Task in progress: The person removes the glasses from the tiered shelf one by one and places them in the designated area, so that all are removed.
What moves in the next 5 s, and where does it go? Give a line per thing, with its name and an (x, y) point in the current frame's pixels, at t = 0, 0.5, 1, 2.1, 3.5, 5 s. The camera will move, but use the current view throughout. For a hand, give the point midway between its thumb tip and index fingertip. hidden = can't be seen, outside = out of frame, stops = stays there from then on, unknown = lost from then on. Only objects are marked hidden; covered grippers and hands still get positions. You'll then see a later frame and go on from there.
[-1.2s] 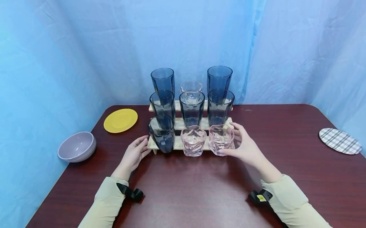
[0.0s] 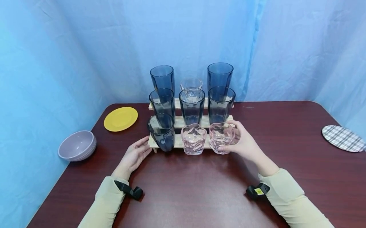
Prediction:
short pink textured glass: (222, 138) (221, 138) (223, 140) (244, 136) (282, 123) (298, 122)
right hand: (225, 134) (223, 134) (223, 136) (245, 133) (284, 119) (302, 118)

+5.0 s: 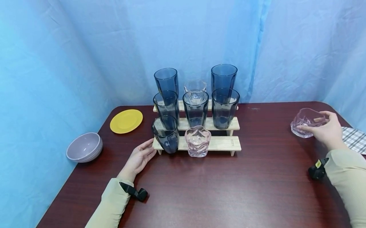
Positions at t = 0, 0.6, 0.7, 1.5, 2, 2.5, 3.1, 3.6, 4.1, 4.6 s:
right hand: (310, 119) (311, 119) (311, 119) (317, 108) (298, 110) (263, 120) (232, 134) (210, 138) (203, 137) (201, 136)

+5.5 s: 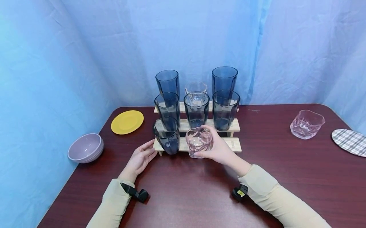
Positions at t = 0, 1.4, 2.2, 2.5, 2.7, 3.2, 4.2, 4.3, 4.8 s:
short pink textured glass: (198, 142) (199, 143) (205, 143) (210, 144) (214, 145) (227, 145) (255, 138) (257, 137) (264, 134)
right hand: (200, 139) (200, 140) (207, 140) (212, 140) (215, 142) (228, 142) (257, 135) (258, 134) (265, 129)

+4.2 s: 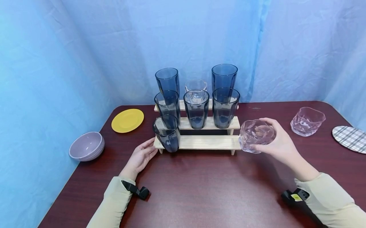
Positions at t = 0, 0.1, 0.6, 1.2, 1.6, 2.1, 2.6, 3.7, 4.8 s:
short pink textured glass: (256, 136) (257, 135) (264, 131) (268, 125) (272, 121) (274, 121) (276, 121) stops
right hand: (257, 133) (258, 132) (265, 126) (270, 120) (274, 116) (277, 115) (279, 116) (281, 115) (286, 119)

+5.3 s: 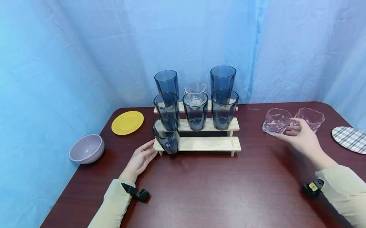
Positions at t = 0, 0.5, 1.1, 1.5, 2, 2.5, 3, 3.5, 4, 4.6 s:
right hand: (285, 125) (274, 129) (252, 136) (239, 140) (226, 141) (212, 139) (198, 137) (190, 139) (180, 134) (173, 131)

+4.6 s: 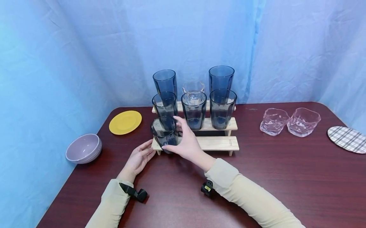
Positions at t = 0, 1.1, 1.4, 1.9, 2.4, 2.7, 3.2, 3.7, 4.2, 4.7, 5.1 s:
smoky gray glass: (165, 135) (164, 134) (163, 135) (166, 140) (170, 146) (173, 148) (188, 145) (209, 143) (229, 143) (244, 145) (253, 145)
right hand: (172, 130) (169, 132) (169, 133) (171, 138) (174, 143) (178, 146) (193, 144) (214, 141) (233, 141) (248, 141) (256, 139)

